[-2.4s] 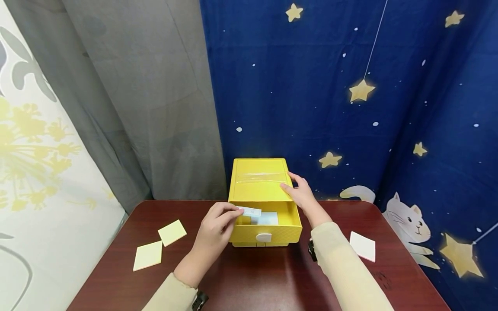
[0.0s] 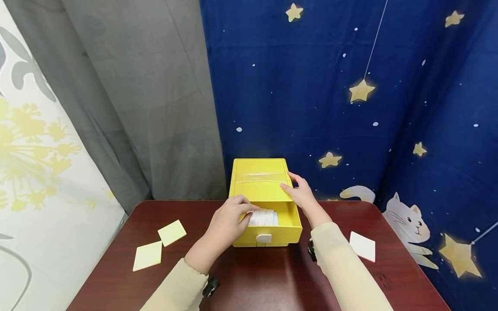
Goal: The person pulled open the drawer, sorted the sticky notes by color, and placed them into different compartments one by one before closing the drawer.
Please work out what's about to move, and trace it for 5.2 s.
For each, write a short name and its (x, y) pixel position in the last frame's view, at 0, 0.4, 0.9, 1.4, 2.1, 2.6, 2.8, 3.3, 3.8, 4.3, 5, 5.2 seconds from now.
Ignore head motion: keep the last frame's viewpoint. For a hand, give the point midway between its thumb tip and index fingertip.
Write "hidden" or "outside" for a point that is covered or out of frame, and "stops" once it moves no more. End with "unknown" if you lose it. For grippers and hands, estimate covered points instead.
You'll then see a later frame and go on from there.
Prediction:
left hand: (251, 214) (248, 212) (238, 206) (226, 204) (225, 220) (226, 232) (228, 232) (230, 231) (232, 226) (238, 226) (239, 223) (239, 221)

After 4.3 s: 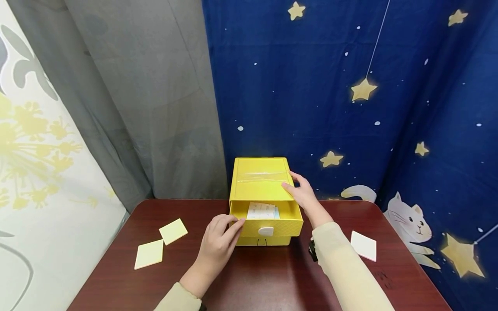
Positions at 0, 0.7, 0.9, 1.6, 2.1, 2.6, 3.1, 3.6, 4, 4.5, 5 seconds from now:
yellow drawer with white handle: (265, 219) (265, 217) (265, 216) (264, 214) (264, 212) stops
left hand: (239, 225) (240, 222) (240, 220) (239, 216) (239, 212) (239, 210) (240, 215) (244, 218) (244, 217) (244, 216) (246, 221)

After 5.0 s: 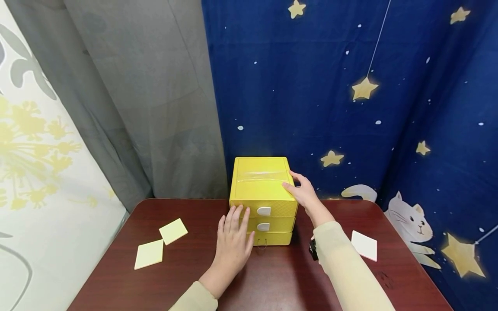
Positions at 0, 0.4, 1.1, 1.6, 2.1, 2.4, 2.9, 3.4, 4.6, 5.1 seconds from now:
yellow drawer with white handle: (264, 225) (264, 225) (264, 225) (265, 225) (264, 226) (264, 228) (264, 230) (264, 233) (264, 237) (264, 239)
left hand: (247, 221) (254, 232) (262, 228) (263, 227) (264, 230) (264, 235) (263, 240) (263, 244) (263, 254) (264, 259)

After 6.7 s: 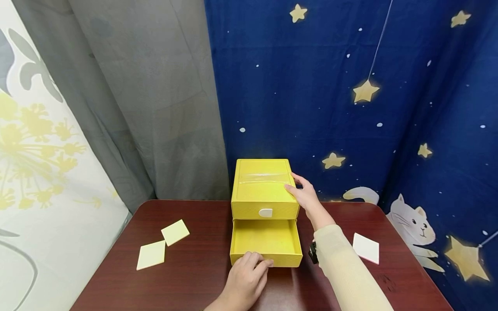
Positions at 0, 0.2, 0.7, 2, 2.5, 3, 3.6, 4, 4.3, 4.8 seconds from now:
left hand: (265, 266) (264, 267) (258, 265) (187, 235) (168, 238) (145, 248) (140, 251) (145, 253) stops

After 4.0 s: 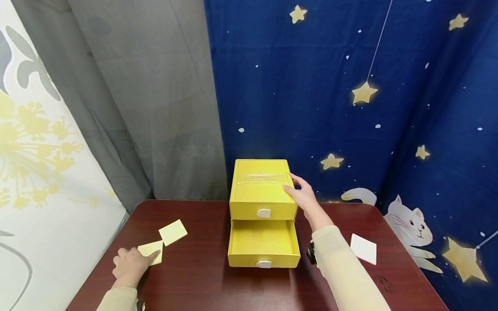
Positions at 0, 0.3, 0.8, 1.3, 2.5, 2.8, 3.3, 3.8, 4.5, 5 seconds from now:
yellow sticky note pad: (150, 254) (152, 254) (152, 255) (151, 252) (160, 239) (168, 234) (178, 229) (187, 227) (204, 230) (214, 231)
left hand: (142, 254) (146, 254) (144, 254) (139, 246) (156, 240) (161, 237) (170, 236) (178, 237) (195, 239) (205, 240)

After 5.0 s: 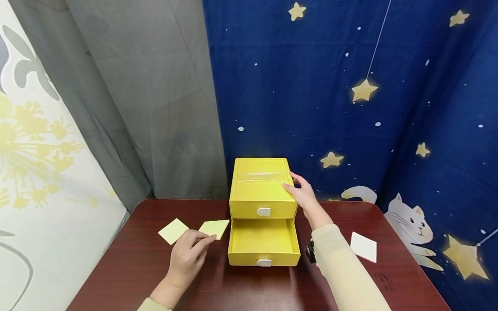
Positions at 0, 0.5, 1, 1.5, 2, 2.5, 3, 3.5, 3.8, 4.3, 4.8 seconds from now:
yellow sticky note pad: (213, 230) (223, 232) (234, 234) (242, 234) (249, 234) (252, 237) (256, 238) (260, 232) (262, 231) (263, 235) (265, 241)
left hand: (205, 239) (219, 242) (229, 245) (237, 244) (244, 242) (246, 242) (249, 238) (255, 234) (256, 232) (258, 233) (261, 237)

